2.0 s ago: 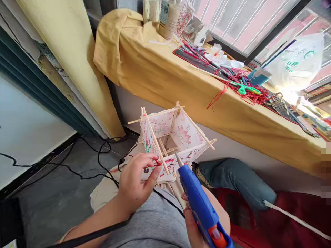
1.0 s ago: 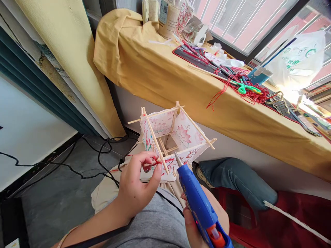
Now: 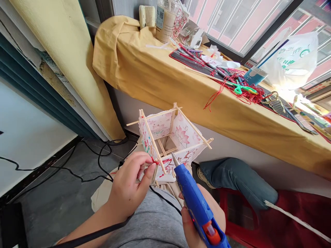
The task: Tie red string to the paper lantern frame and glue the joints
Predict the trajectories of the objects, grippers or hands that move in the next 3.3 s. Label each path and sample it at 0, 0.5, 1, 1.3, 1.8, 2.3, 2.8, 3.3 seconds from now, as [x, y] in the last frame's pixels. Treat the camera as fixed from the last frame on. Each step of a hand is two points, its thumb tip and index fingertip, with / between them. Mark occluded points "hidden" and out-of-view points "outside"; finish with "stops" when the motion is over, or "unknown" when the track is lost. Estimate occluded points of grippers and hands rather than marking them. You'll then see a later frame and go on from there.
blue hot glue gun: [197, 202] [196, 201] [195, 201] [197, 202] [192, 190] [233, 179] [228, 180] [226, 180]
red string: [155, 162] [156, 162] [158, 163] [157, 162] [155, 161] [152, 159] [129, 161] [147, 92]
left hand: [151, 166]/[153, 164] [151, 162]/[155, 163] [155, 162]/[156, 163] [156, 160]/[154, 163] [148, 156]/[152, 156] [153, 169]/[151, 164] [109, 164]/[101, 178] unknown
right hand: [185, 204]/[181, 197] [184, 204]/[181, 199] [183, 205]/[181, 199] [187, 204]/[184, 201] [180, 197]/[175, 196] [212, 180]/[202, 174] [212, 180]/[201, 175] [210, 183]/[199, 178]

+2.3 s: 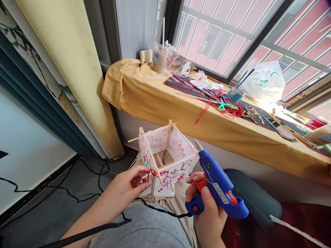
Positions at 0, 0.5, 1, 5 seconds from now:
blue hot glue gun: [217, 183] [210, 181] [206, 179] [134, 57]
red string: [151, 172] [132, 171] [147, 121] [147, 143]
left hand: [152, 181]/[151, 176] [117, 174]/[109, 187] [138, 41]/[129, 53] unknown
right hand: [201, 186]/[194, 182] [200, 186]/[192, 183] [199, 188]/[191, 185] [227, 147]/[220, 142]

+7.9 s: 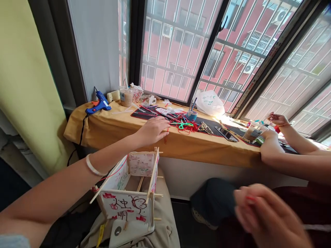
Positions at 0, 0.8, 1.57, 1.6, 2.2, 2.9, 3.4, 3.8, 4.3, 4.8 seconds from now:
red string: [250, 200] [148, 188] [151, 191] [150, 191] [150, 209] [152, 219] [150, 207] [149, 206] [149, 200] [148, 199]
left hand: [168, 133]/[170, 128] [150, 192]/[150, 196] [146, 190]/[142, 200] [146, 189]/[142, 199] [154, 212]/[154, 223] [154, 208]/[153, 209] [154, 209]/[152, 210] [151, 209]/[151, 206] [151, 201]/[150, 203] [150, 202]/[148, 208]
right hand: [247, 195]/[242, 202] [152, 189]/[149, 191] [157, 187]/[155, 191] [157, 187]/[155, 190] [160, 203]/[157, 208] [156, 220]/[153, 225] [152, 208]/[150, 210] [153, 204]/[151, 210] [151, 207]/[149, 209] [149, 207]/[147, 202]

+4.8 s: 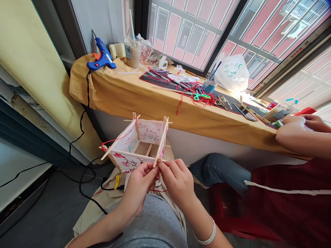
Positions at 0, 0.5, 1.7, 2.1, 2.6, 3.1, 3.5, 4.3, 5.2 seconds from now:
red string: [159, 162] [163, 187] [161, 186] [161, 187] [162, 186] [162, 186] [162, 186] [163, 163] [162, 170]
left hand: [162, 164]/[159, 169] [162, 166]/[160, 169] [162, 164]/[161, 161] [162, 164]/[161, 162] [163, 166]/[162, 165] [163, 165]/[162, 163] [164, 163]/[162, 165] [163, 165]/[161, 168] [164, 173]/[164, 171]
right hand: [160, 168]/[158, 164] [160, 165]/[164, 169] [163, 166]/[160, 166] [163, 167]/[160, 166] [173, 162]/[170, 166] [166, 164]/[166, 158] [167, 163]/[163, 164] [170, 164]/[163, 165] [168, 172]/[163, 170]

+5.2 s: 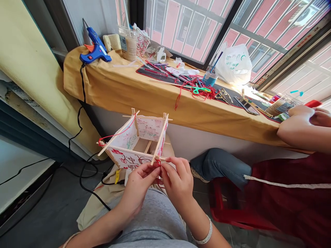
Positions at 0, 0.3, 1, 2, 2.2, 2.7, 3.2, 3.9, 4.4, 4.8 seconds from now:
red string: [159, 165] [157, 163] [157, 183] [155, 184] [157, 185] [158, 183] [159, 186] stops
left hand: [162, 168]/[162, 166] [160, 167]/[158, 163] [157, 166]/[157, 164] [156, 166]/[157, 164] [155, 165]/[156, 165] [152, 162]/[152, 167] [158, 167]/[157, 168] [155, 167]/[156, 166] [158, 165]/[157, 164] [156, 166]/[156, 164]
right hand: [166, 167]/[161, 165] [162, 167]/[159, 167] [162, 164]/[156, 164] [159, 169]/[154, 167] [161, 165]/[155, 164] [165, 156]/[161, 159] [160, 168]/[153, 167] [158, 164]/[154, 164] [157, 166]/[154, 166] [158, 168]/[152, 167]

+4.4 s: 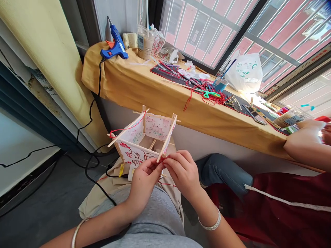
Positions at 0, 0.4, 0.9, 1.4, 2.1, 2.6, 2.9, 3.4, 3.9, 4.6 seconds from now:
left hand: [166, 162]/[164, 161] [164, 163]/[163, 161] [163, 164]/[163, 162] [164, 163]/[163, 164] [164, 165]/[164, 162] [164, 162]/[165, 161] [164, 162]/[165, 164] [165, 164]/[166, 163] [166, 164]/[166, 164] [165, 169]/[164, 172]
right hand: [166, 163]/[162, 163] [166, 165]/[161, 163] [165, 162]/[162, 165] [165, 164]/[163, 167] [166, 166]/[162, 166] [166, 165]/[164, 164] [164, 163]/[164, 167] [172, 161]/[170, 165] [168, 163]/[165, 164] [174, 159]/[169, 159]

